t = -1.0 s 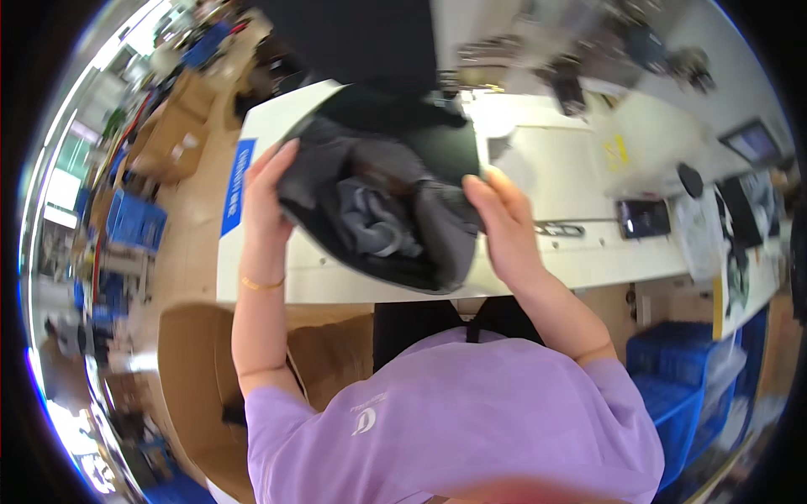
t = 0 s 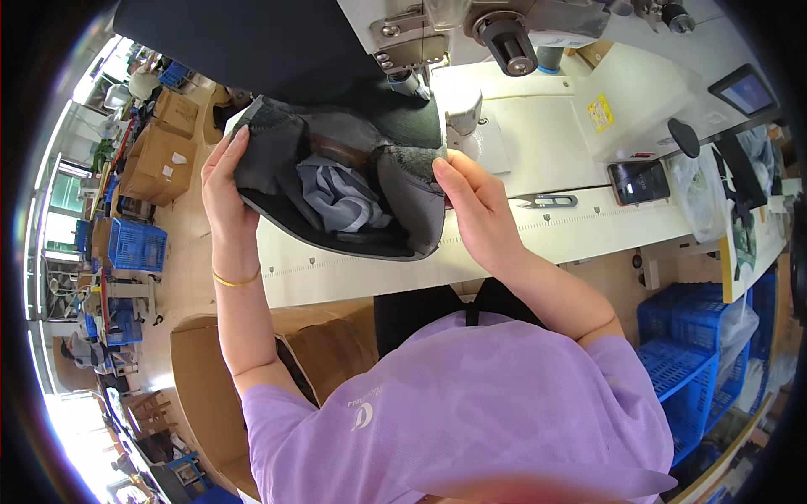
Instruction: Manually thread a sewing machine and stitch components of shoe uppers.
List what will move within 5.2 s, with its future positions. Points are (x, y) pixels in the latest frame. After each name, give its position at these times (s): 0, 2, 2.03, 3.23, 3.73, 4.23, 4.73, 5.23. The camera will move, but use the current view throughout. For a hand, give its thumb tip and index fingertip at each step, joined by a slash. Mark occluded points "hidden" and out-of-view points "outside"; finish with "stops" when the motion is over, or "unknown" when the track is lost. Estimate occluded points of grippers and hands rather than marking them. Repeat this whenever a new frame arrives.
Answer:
brown shoe upper with grey lining: (343, 176) (197, 104) (197, 104) hidden hidden hidden hidden hidden
brown shoe upper with grey lining: hidden hidden hidden hidden (352, 338) (339, 331) (293, 353) (239, 381)
left hand: (239, 136)/(255, 119) (178, 117)/(186, 116) (179, 128)/(183, 129) (354, 371)/(335, 375) (366, 352)/(354, 357) (353, 351)/(351, 350) (309, 399)/(296, 388) (274, 422)/(256, 424)
right hand: (438, 162)/(443, 192) (420, 214)/(402, 213) (419, 219)/(401, 219) (295, 304)/(261, 299) (290, 305)/(262, 288) (295, 301)/(264, 291) (289, 339)/(262, 315) (240, 361)/(243, 356)

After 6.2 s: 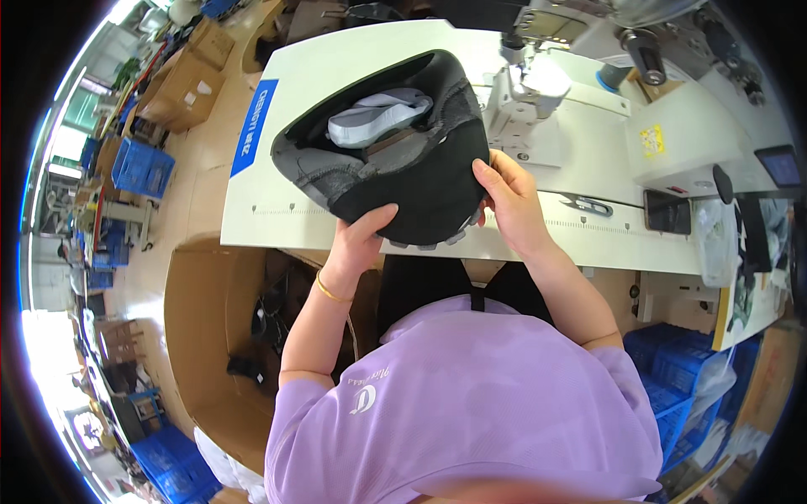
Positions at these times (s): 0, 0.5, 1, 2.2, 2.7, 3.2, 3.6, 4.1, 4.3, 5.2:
brown shoe upper with grey lining: (385, 149) (415, 117) (420, 94) (423, 96) (423, 80) (421, 78) (415, 72) (407, 81) (412, 89) (420, 120)
left hand: (400, 222)/(405, 205) (401, 192)/(413, 145) (396, 146)/(414, 104) (408, 150)/(419, 107) (423, 124)/(429, 86) (438, 122)/(437, 94) (460, 111)/(460, 91) (487, 99)/(489, 92) (499, 105)/(501, 101) (496, 151)/(481, 135)
right hand: (478, 160)/(466, 173) (513, 155)/(492, 165) (512, 127)/(494, 136) (509, 145)/(485, 158) (517, 112)/(501, 134) (499, 129)/(480, 142) (513, 109)/(499, 131) (521, 100)/(503, 123) (510, 101)/(495, 120) (517, 101)/(501, 119)

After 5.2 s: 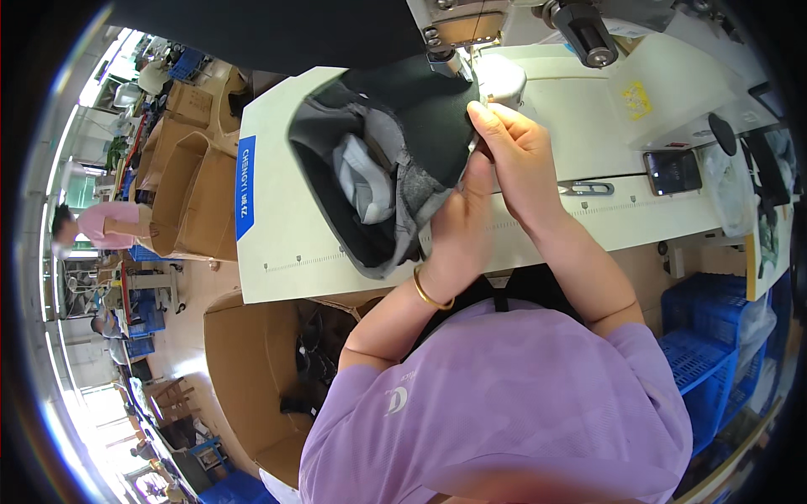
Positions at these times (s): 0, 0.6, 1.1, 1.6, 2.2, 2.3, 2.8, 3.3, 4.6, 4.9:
brown shoe upper with grey lining: (385, 157) (384, 173) (380, 168) (377, 156) (375, 141) (378, 141) (384, 136) (300, 28) hidden hidden
left hand: (470, 166)/(455, 149) (288, 145)/(295, 128) (258, 142)/(271, 126) (255, 137)/(264, 123) (254, 136)/(262, 122) (256, 135)/(263, 121) (277, 119)/(284, 106) outside (380, 366)/(389, 361) (375, 347)/(386, 345)
right hand: (473, 111)/(463, 134) (471, 134)/(458, 153) (475, 129)/(461, 151) (481, 124)/(463, 141) (486, 120)/(483, 150) (486, 119)/(486, 149) (484, 133)/(471, 137) (440, 206)/(422, 195) (304, 310)/(289, 296) (301, 316)/(288, 300)

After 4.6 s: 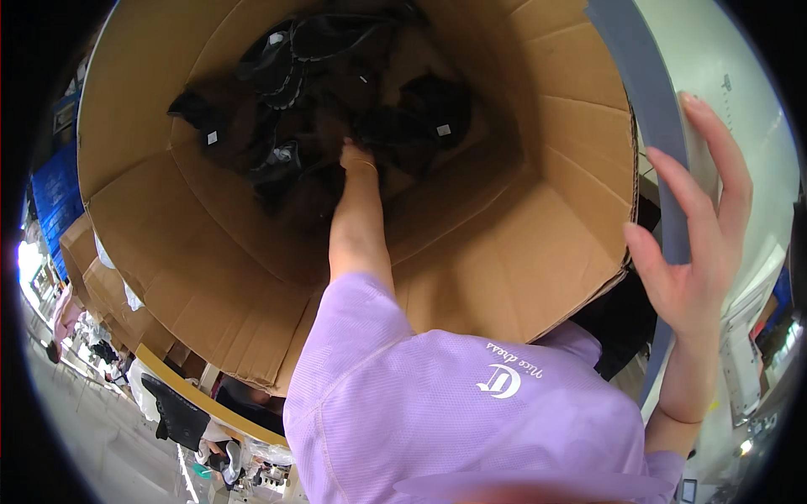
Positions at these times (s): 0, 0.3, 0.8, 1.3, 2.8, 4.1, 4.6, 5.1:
brown shoe upper with round badge and white label: (426, 111) (426, 111) (426, 111) (426, 111) (432, 103) (450, 115) hidden hidden
brown shoe upper with round badge: hidden (356, 133) (351, 131) (545, 79) hidden (427, 193) (340, 476) hidden
left hand: (339, 142)/(351, 143) (369, 127)/(376, 132) (371, 143)/(365, 139) (430, 200)/(494, 175) (420, 122)/(419, 85) (416, 138)/(424, 132) (157, 485)/outside unknown
right hand: (639, 216)/(662, 149) (631, 219)/(651, 146) (641, 218)/(654, 158) (641, 247)/(748, 210) outside (629, 19)/outside outside (729, 447)/(741, 427)

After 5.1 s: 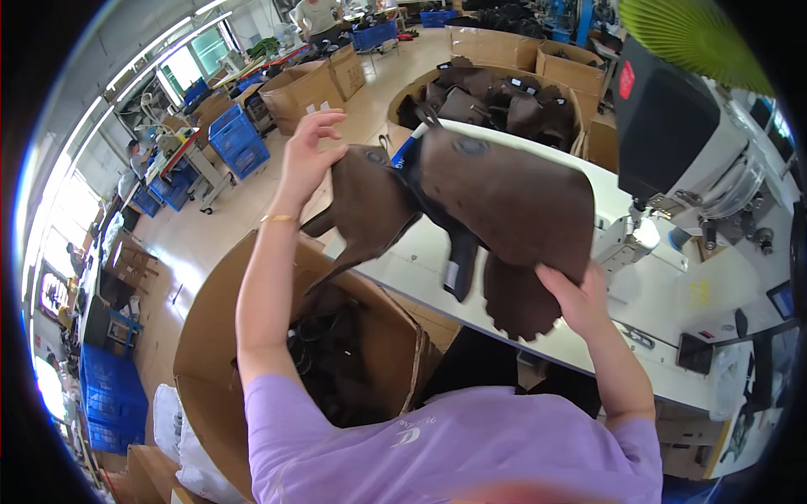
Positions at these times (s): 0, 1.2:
brown shoe upper with round badge and white label: (504, 212) (558, 308)
brown shoe upper with round badge: (368, 204) (458, 141)
left hand: (345, 150)/(344, 117) (464, 176)/(455, 135)
right hand: (541, 267)/(539, 255) (604, 349)/(602, 342)

